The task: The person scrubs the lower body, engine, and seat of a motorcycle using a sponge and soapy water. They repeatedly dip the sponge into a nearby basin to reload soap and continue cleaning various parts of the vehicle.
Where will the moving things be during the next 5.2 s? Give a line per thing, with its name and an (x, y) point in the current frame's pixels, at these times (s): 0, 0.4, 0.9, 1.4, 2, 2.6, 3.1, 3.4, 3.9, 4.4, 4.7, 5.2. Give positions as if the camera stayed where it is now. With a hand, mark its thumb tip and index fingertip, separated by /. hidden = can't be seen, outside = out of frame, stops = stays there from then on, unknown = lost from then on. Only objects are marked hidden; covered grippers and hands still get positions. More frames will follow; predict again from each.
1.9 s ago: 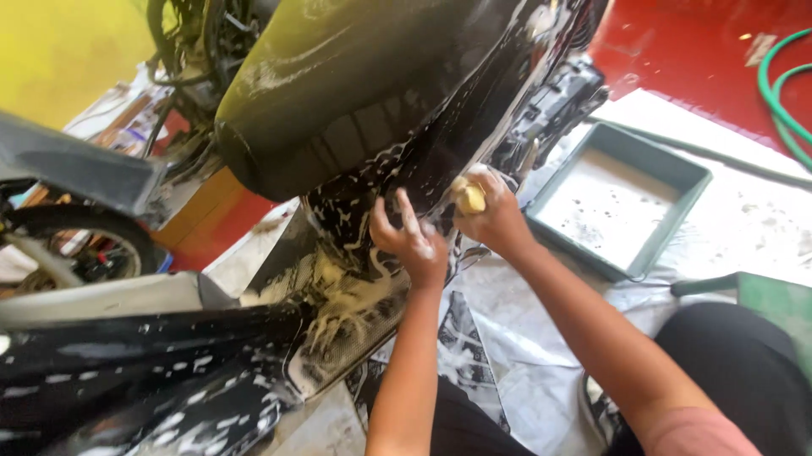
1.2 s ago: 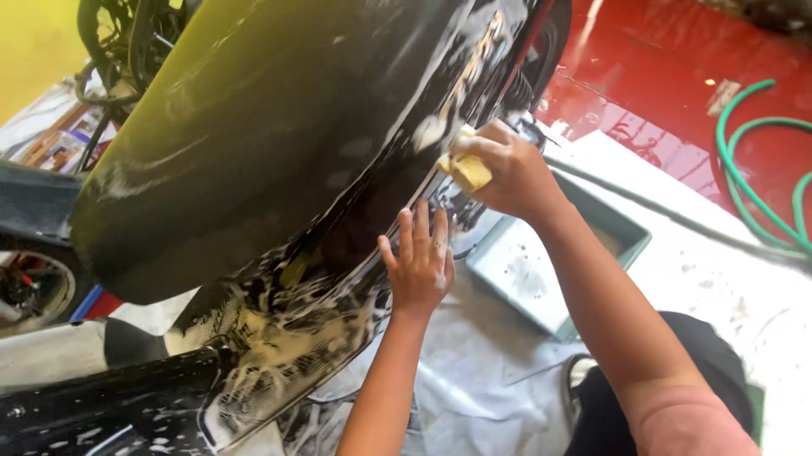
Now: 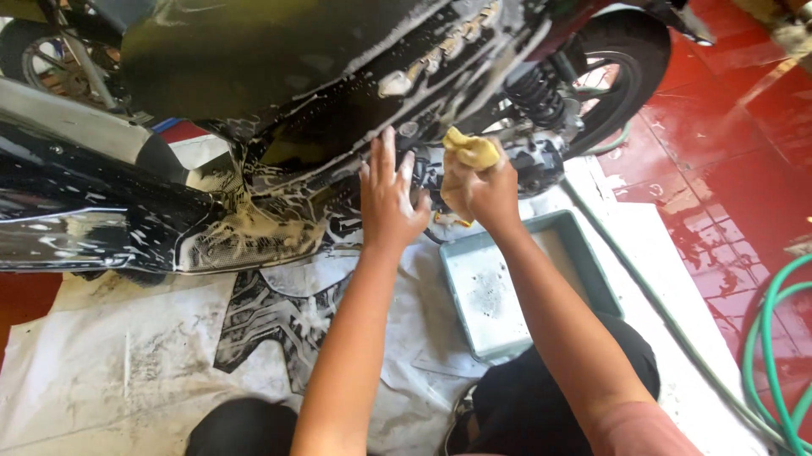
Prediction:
yellow sponge: (472, 149) (490, 177) (467, 148) (538, 225) (494, 250) (497, 254) (478, 289) (494, 308) (464, 280) (466, 281) (492, 288) (529, 275)
tan scrub pad: (457, 193) (469, 220) (449, 185) (513, 258) (504, 287) (515, 286) (520, 303) (529, 298) (512, 280) (511, 291) (516, 301) (530, 311)
left hand: (422, 191)/(411, 152) (422, 188)/(412, 157) (405, 189)/(411, 161) (497, 237)/(504, 207) (494, 268)/(480, 244) (494, 255)/(480, 246) (484, 297)/(470, 288) (495, 316)/(487, 301) (475, 299)/(472, 288) (481, 297)/(477, 290) (498, 292)/(493, 288) (506, 270)/(501, 253)
right hand: (451, 160)/(466, 145) (463, 189)/(474, 175) (439, 179)/(448, 155) (516, 237)/(522, 227) (502, 247)/(501, 247) (519, 265)/(512, 258) (533, 297)/(535, 285) (528, 310)/(539, 283) (512, 302)/(515, 274) (525, 293)/(518, 286) (527, 291)/(532, 286) (533, 264)/(528, 267)

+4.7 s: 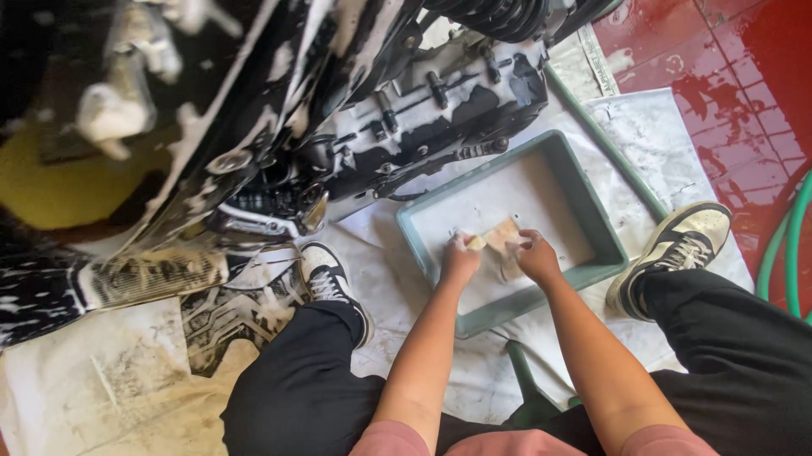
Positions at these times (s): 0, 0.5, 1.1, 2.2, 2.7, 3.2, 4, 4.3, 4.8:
yellow sponge: (471, 242) (499, 242) (442, 101) (416, 132) (454, 132) (437, 134) (488, 85) (504, 114) (518, 94)
tan scrub pad: (506, 244) (513, 280) (488, 252) stops
left hand: (477, 246)/(472, 241) (469, 239)/(465, 214) (397, 193)/(375, 133) (406, 178)/(377, 133) (406, 186)/(378, 127) (401, 187)/(374, 126) (441, 167)/(434, 102) stops
right hand: (511, 244)/(518, 234) (500, 233)/(496, 232) (445, 140)/(446, 93) (425, 164)/(413, 144) (443, 147)/(437, 135) (456, 136)/(439, 120) (468, 110)/(469, 75) (493, 126)/(510, 91) (495, 126)/(525, 90)

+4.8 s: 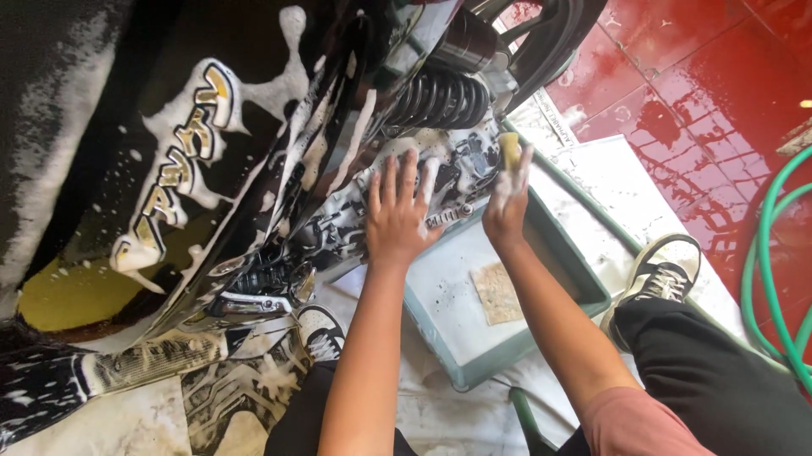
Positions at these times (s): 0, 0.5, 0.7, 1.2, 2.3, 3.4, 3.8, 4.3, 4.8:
yellow sponge: (510, 152) (471, 222) (464, 222) (493, 184) hidden (426, 231) (441, 237) (388, 249) (382, 256)
left hand: (440, 223)/(429, 165) (464, 228)/(437, 166) (450, 212)/(435, 168) (447, 199)/(433, 161) (429, 188)/(420, 157) (389, 250)/(396, 255) (405, 251)/(404, 245) (372, 247)/(381, 238) (351, 251)/(368, 238)
right hand: (491, 182)/(516, 148) (481, 208)/(484, 199) (480, 218)/(481, 202) (486, 191)/(492, 186) (447, 213)/(446, 206) (433, 223)/(437, 210) (435, 233)/(449, 213) (401, 252)/(393, 250) (386, 259)/(375, 259)

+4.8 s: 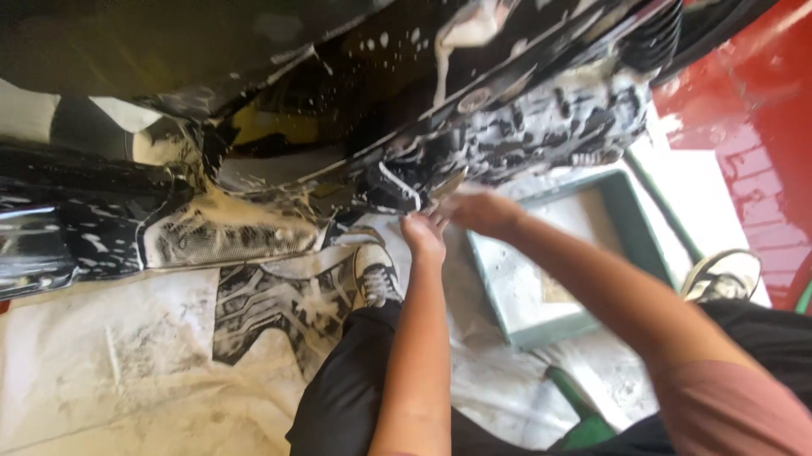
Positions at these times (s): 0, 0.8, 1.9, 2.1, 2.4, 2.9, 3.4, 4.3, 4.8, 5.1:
yellow sponge: (450, 203) (478, 180) (569, 138) (529, 151) (553, 179) (583, 164) (552, 183) (529, 264) (519, 260) (535, 244)
tan scrub pad: (558, 284) (558, 284) (558, 284) (558, 284) (558, 284) (558, 284) (558, 284) (558, 284) (525, 245) (538, 254)
left hand: (409, 198)/(426, 192) (428, 201)/(444, 195) (496, 153)/(510, 161) (512, 146)/(511, 159) (525, 163)/(520, 179) (550, 183)/(543, 177) (544, 193)/(542, 156) (518, 173)/(529, 155) (550, 127)/(527, 89) (545, 135)/(523, 108)
right hand: (453, 205)/(442, 204) (476, 199)/(470, 193) (574, 170)/(573, 137) (533, 166)/(531, 162) (551, 203)/(545, 202) (580, 186)/(583, 165) (553, 192)/(549, 180) (508, 281)/(523, 252) (516, 272)/(517, 267) (535, 248)/(534, 247)

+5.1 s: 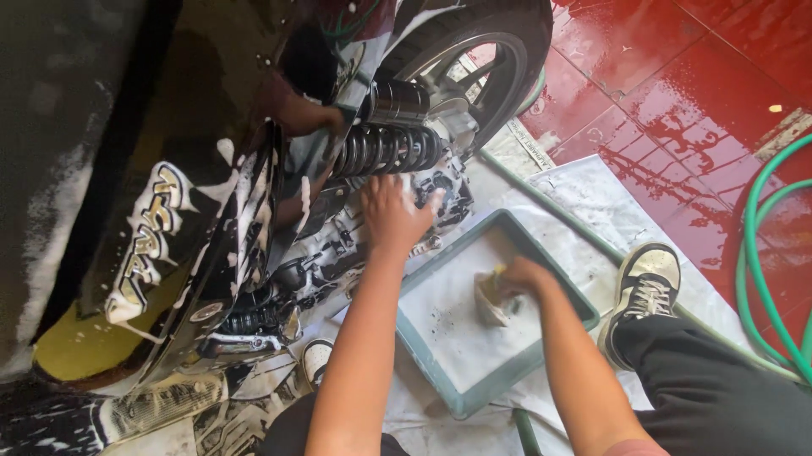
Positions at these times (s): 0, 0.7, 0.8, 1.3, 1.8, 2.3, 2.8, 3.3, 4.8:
yellow sponge: (500, 274) (481, 124) (482, 134) (464, 150) (470, 160) (479, 176) (410, 114) (392, 133) (411, 182)
left hand: (438, 197)/(406, 181) (434, 196)/(410, 188) (433, 196)/(410, 188) (429, 196)/(406, 184) (429, 198)/(407, 187) (448, 182)/(402, 172) (421, 197)/(409, 199) (427, 197)/(414, 183) (446, 189)/(423, 193)
right hand: (498, 280)/(501, 275) (486, 154)/(479, 134) (482, 167)/(470, 144) (472, 187)/(461, 163) (476, 187)/(477, 172) (479, 186)/(476, 167) (394, 135)/(390, 107) (370, 150)/(374, 141) (394, 173)/(390, 162)

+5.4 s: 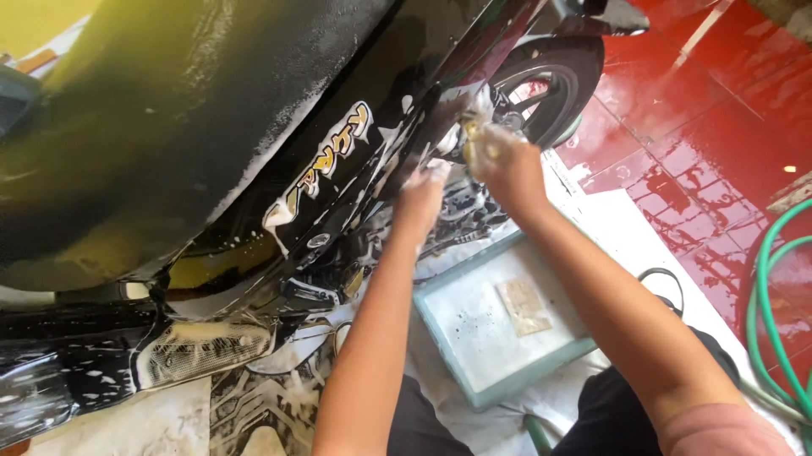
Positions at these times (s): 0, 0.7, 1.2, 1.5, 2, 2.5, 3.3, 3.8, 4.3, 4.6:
yellow sponge: (475, 139) (442, 173) (462, 145) (448, 176) (453, 154) (446, 138) (450, 157) (464, 143) (455, 146) (461, 153)
left hand: (464, 173)/(441, 165) (448, 189)/(418, 169) (429, 185)/(425, 167) (418, 176)/(430, 163) (415, 174)/(417, 164) (411, 174)/(421, 165) (417, 187)/(413, 175) (456, 194)/(438, 158) (434, 206)/(427, 170) (439, 208)/(440, 181)
right hand: (468, 147)/(472, 139) (446, 212)/(444, 201) (442, 179)/(439, 159) (456, 183)/(452, 159) (449, 183)/(454, 156) (433, 169)/(434, 143) (469, 175)/(458, 166) (454, 176)/(459, 151) (452, 186)/(451, 169) (449, 196)/(451, 172)

